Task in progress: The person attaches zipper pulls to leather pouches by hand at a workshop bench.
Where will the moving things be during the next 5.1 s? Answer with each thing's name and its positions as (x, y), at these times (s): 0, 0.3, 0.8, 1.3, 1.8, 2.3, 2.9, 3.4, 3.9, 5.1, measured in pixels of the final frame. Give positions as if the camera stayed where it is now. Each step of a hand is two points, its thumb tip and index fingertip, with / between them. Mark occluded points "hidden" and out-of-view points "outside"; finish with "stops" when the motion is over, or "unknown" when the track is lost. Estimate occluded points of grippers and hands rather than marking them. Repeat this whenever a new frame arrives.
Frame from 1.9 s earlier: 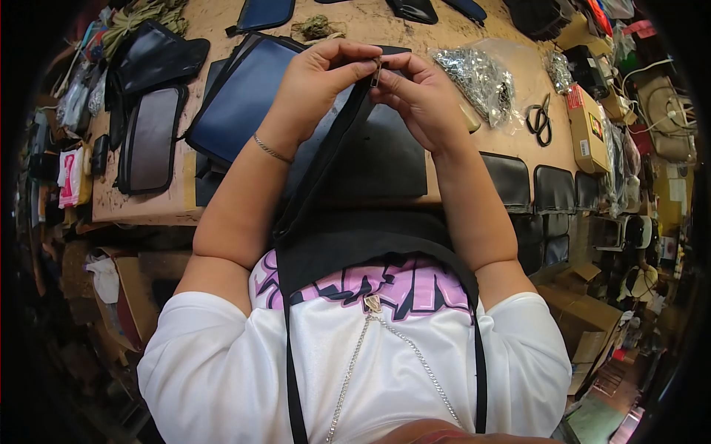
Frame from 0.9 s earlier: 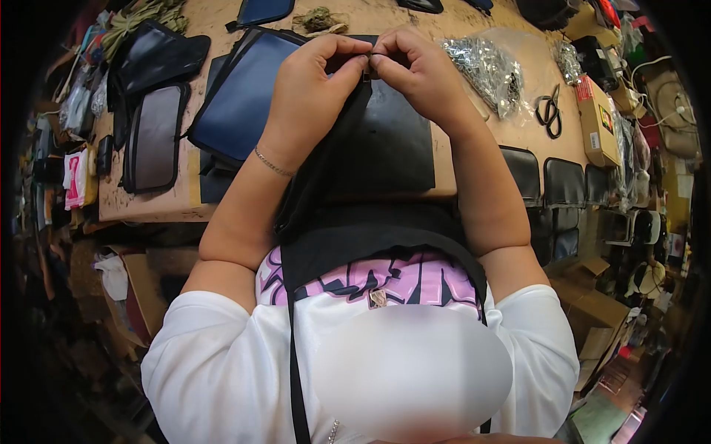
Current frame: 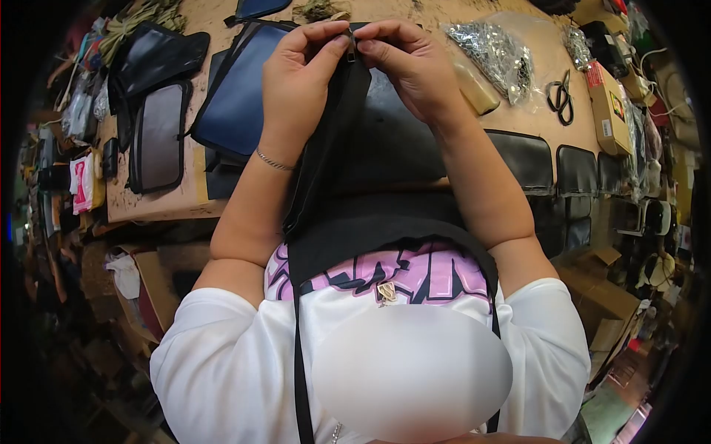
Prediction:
metal zipper pull: (351, 50) (354, 58) (359, 58) (360, 58) (362, 63) (362, 64) (363, 65) hidden hidden (347, 43)
left hand: (341, 41)/(342, 24) (346, 48)/(349, 32) (353, 48)/(355, 34) (353, 53)/(343, 49) (356, 51)/(332, 60) (359, 51)/(332, 63) (352, 54)/(342, 61) (363, 57)/(359, 47) (362, 47)/(363, 44) (347, 15)/(356, 13)
right hand: (366, 47)/(359, 35) (362, 47)/(376, 33) (366, 49)/(382, 39) (367, 51)/(367, 34) (370, 51)/(363, 38) (372, 54)/(367, 41) (377, 55)/(368, 43) (367, 61)/(368, 47) (355, 59)/(353, 51) (351, 55)/(360, 39)

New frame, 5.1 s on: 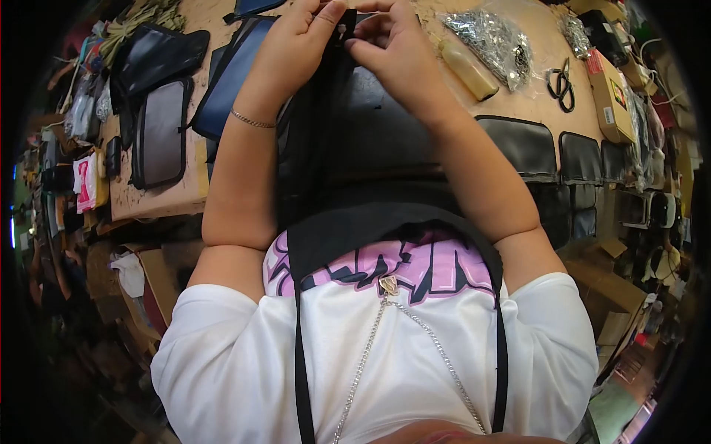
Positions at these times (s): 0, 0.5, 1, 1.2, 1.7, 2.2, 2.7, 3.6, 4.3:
blue leather pouch: (313, 122) (368, 113) (313, 89) (309, 47) (241, 75) stops
brown leather pouch: (162, 133) (162, 133) (162, 133) (162, 133) (164, 130) (113, 71) (372, 120) (402, 117) (401, 129)
metal zipper pull: (342, 30) (347, 30) (332, 82) hidden hidden hidden hidden hidden hidden
left hand: (340, 2)/(349, 1) (338, 8)/(348, 16) outside/(261, 13) outside/(195, 0) (152, 145)/(135, 147) (92, 95)/(88, 103) (343, 37)/(340, 26) (374, 15)/(375, 15) (365, 13)/(361, 18)
right hand: (346, 41)/(354, 26) (357, 40)/(360, 14) (355, 104)/(357, 99) (409, 25)/(403, 15) (553, 33)/(558, 25) (507, 73)/(511, 69) (447, 73)/(455, 59) (387, 35)/(399, 17) (392, 50)/(384, 44)

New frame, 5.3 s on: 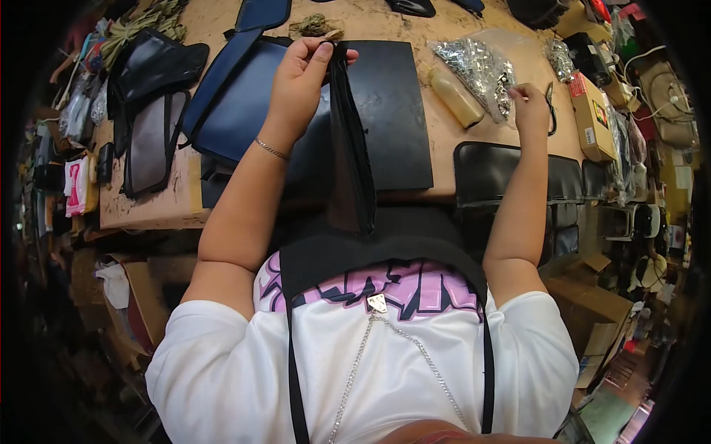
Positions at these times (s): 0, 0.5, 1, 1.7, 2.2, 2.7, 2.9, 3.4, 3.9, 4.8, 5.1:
metal zipper pull: hidden (512, 75) (385, 73) (346, 58) (353, 51) (351, 62) (353, 60) (359, 63) (348, 63) (334, 62) (334, 66)
left hand: (328, 44)/(337, 44) (319, 47)/(313, 42) (323, 54)/(313, 46) (338, 53)/(322, 41) (344, 54)/(332, 44) (346, 52)/(331, 40) (346, 52)/(334, 41) (348, 53)/(335, 47) (337, 53)/(334, 42) (321, 53)/(329, 44) (321, 56)/(330, 44)
right hand: (513, 89)/(518, 91) (522, 69)/(517, 60) (393, 66)/(385, 53) (353, 56)/(351, 47) (361, 54)/(358, 42) (363, 58)/(360, 44) (359, 53)/(359, 43) (363, 53)/(362, 44) (351, 55)/(349, 43) (339, 61)/(341, 56) (339, 61)/(346, 51)

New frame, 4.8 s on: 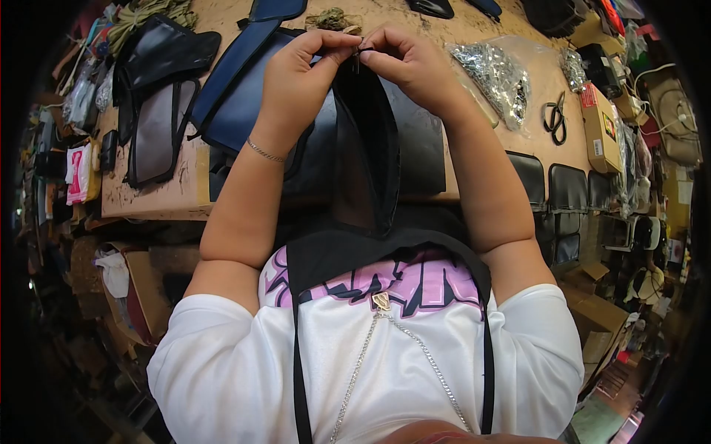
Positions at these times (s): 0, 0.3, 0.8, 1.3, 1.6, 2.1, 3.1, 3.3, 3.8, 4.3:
brown leather pouch: (367, 150) (366, 150) (364, 145) (365, 148) (363, 148) (362, 147) (362, 148) (361, 150) (357, 155) (350, 151)
metal zipper pull: (357, 60) (357, 64) (354, 46) (352, 47) (351, 47) (349, 53) (346, 53) (345, 54) hidden hidden
left hand: (345, 50)/(354, 42) (346, 54)/(355, 42) (347, 51)/(340, 41) (350, 57)/(338, 58) (346, 54)/(330, 55) (344, 53)/(325, 61) (336, 54)/(327, 44) (334, 59)/(330, 40) (316, 58)/(322, 51) (323, 54)/(325, 48)
right hand: (363, 60)/(364, 55) (363, 60)/(369, 50) (362, 51)/(373, 38) (364, 54)/(366, 36) (363, 53)/(364, 38) (359, 53)/(356, 37) (352, 62)/(354, 44) (349, 62)/(355, 37) (318, 73)/(319, 58) (336, 87)/(337, 57)

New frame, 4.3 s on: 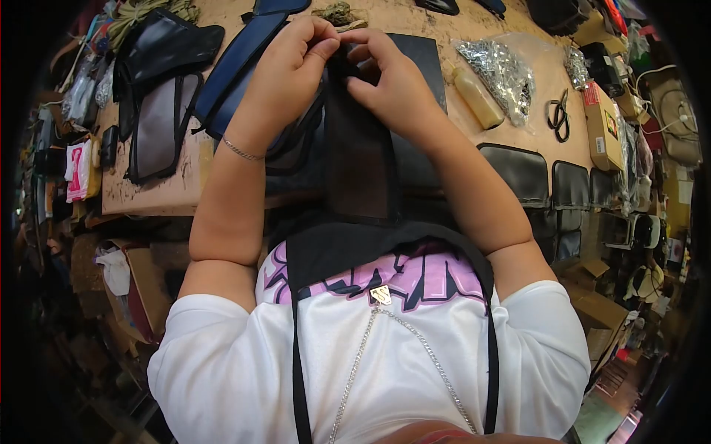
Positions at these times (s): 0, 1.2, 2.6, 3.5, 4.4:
brown leather pouch: (360, 144) (250, 74) stops
brown leather pouch: (157, 128) (159, 124) (423, 125) (435, 144) (332, 126)
left hand: (334, 46)/(336, 41) (146, 117)/(124, 122) (409, 38)/(413, 37) (428, 54)/(424, 52) (334, 35)/(337, 37)
right hand: (347, 80)/(348, 50) (401, 108)/(396, 91) (425, 99)/(433, 78) (448, 103)/(437, 90) (520, 101)/(527, 96)

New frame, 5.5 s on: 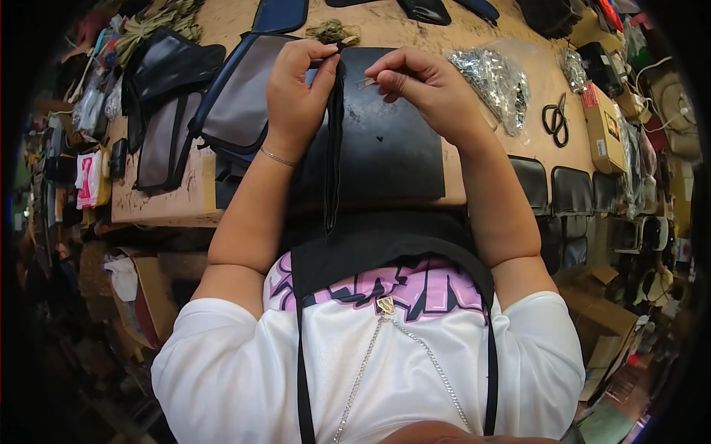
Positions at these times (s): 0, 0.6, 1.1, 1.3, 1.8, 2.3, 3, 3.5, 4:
brown leather pouch: (333, 142) (338, 142) (343, 142) (345, 143) (347, 143) (348, 142) (315, 144) (375, 142) (346, 143)
metal zipper pull: (369, 82) (364, 75) (368, 58) (352, 62) (366, 60) (367, 63) (345, 57) (364, 51) (340, 54)
left hand: (333, 58)/(329, 48) (344, 60)/(342, 50) (345, 55)/(342, 41) (348, 55)/(343, 38) (358, 56)/(345, 47) (355, 52)/(345, 51) (336, 52)/(341, 38) (354, 47)/(351, 38) (331, 51)/(333, 41)
right hand: (378, 78)/(367, 73) (373, 79)/(366, 65) (376, 67)/(369, 59) (359, 54)/(357, 47) (373, 52)/(371, 42) (373, 54)/(370, 46) (356, 62)/(351, 44) (374, 53)/(363, 40) (349, 65)/(345, 56)

